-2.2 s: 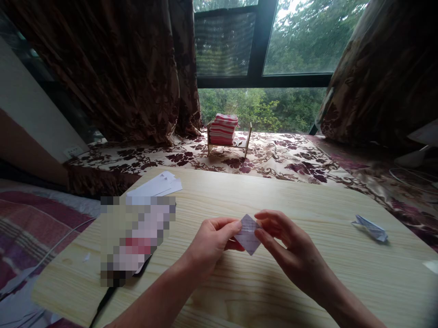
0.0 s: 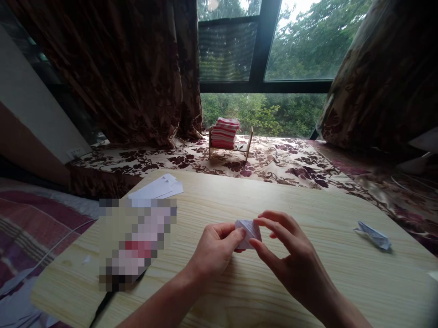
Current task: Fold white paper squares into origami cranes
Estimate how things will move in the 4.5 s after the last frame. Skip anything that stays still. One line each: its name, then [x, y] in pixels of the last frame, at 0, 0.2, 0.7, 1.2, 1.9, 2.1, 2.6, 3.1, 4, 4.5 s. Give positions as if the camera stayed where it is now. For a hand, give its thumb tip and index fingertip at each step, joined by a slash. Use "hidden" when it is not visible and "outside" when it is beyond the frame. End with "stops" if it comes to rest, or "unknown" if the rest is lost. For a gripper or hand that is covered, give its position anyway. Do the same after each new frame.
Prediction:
folded white paper square: [248, 233] [250, 235] [251, 234] [247, 236] [245, 236] [246, 240] [248, 248] [248, 247] [245, 238] [250, 242]
left hand: [252, 229]/[258, 237] [254, 231]/[261, 239] [254, 231]/[262, 237] [258, 235]/[263, 238] [255, 233]/[259, 245] [257, 238]/[257, 252] [261, 243]/[257, 258] [255, 249]/[252, 260] [255, 231]/[257, 244] [263, 243]/[264, 253]
right hand: [258, 238]/[254, 223] [259, 237]/[255, 226] [267, 231]/[261, 231] [258, 237]/[252, 229] [260, 238]/[253, 226] [260, 238]/[255, 232] [261, 244]/[256, 243] [262, 244]/[255, 249] [265, 233]/[262, 236] [262, 236]/[262, 245]

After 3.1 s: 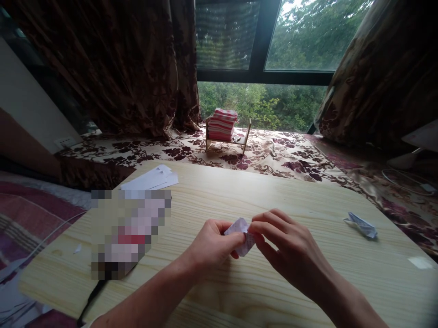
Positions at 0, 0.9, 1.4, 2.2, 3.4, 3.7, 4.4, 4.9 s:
folded white paper square: [241, 236] [238, 227] [243, 231] [243, 236] [244, 231] [239, 231] [240, 231] [244, 233]
left hand: [248, 238]/[244, 248] [248, 220]/[249, 233] [256, 232]/[256, 241] [253, 238]/[247, 249] [250, 225]/[256, 227] [243, 216]/[246, 219] [244, 216]/[247, 219] [249, 222]/[253, 221]
right hand: [255, 233]/[248, 237] [258, 222]/[255, 225] [255, 225]/[255, 234] [255, 228]/[255, 235] [254, 224]/[253, 237] [258, 225]/[251, 219] [254, 230]/[247, 229] [253, 227]/[251, 231]

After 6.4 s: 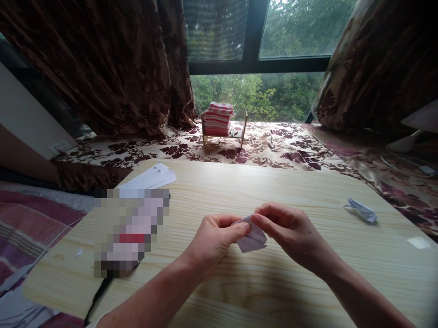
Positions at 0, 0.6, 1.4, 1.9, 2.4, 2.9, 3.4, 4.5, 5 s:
folded white paper square: [250, 235] [246, 230] [252, 242] [249, 232] [245, 226] [243, 228] [242, 229] [242, 227] [238, 220]
left hand: [255, 225]/[259, 226] [257, 224]/[257, 234] [258, 229]/[259, 241] [254, 219]/[254, 227] [254, 225]/[250, 232] [256, 228]/[257, 235] [257, 229]/[259, 237] [248, 231]/[245, 243] [250, 220]/[250, 228]
right hand: [250, 218]/[253, 228] [249, 219]/[251, 231] [254, 214]/[265, 236] [252, 217]/[257, 235] [250, 222]/[245, 224] [253, 225]/[249, 218] [252, 227]/[248, 220] [258, 226]/[250, 230] [259, 224]/[247, 226]

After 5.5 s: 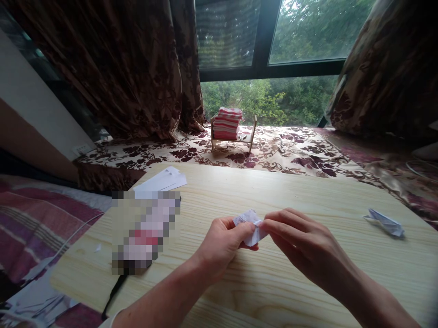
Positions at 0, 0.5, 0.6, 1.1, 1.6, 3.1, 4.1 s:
folded white paper square: [250, 228] [250, 227] [249, 226] [253, 226] [253, 227] [248, 225] [259, 234]
left hand: [260, 225]/[262, 233] [259, 221]/[262, 236] [258, 220]/[259, 237] [259, 224]/[258, 242] [264, 225]/[267, 242] [254, 215]/[258, 222] [266, 226]/[271, 244]
right hand: [272, 233]/[260, 234] [271, 232]/[255, 232] [272, 231]/[256, 228] [267, 222]/[267, 233] [267, 221]/[266, 234] [265, 232]/[256, 231] [266, 221]/[262, 228]

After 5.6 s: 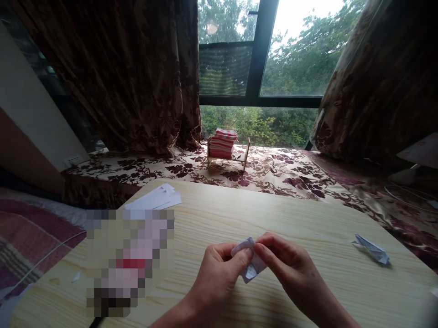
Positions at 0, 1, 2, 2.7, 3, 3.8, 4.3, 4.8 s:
folded white paper square: [249, 260] [261, 256] hidden hidden [255, 260] [255, 262] [253, 267] [263, 256]
left hand: [256, 246]/[261, 261] [267, 263]/[271, 275] unknown
right hand: [253, 246]/[251, 255] [264, 239]/[269, 258] unknown

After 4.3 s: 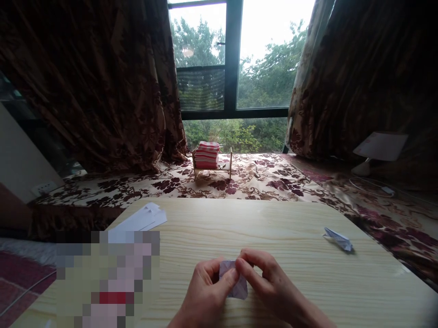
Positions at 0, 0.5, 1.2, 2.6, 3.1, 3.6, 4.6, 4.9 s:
folded white paper square: [234, 279] [242, 266] [236, 253] [228, 268] [231, 274] [234, 280] [230, 273] [233, 268]
left hand: [246, 268]/[244, 288] [237, 264]/[231, 289] [237, 263]/[234, 275] [228, 254]/[229, 266] unknown
right hand: [236, 260]/[247, 283] [245, 247]/[256, 270] [240, 252]/[248, 272] [227, 285]/[225, 288] unknown

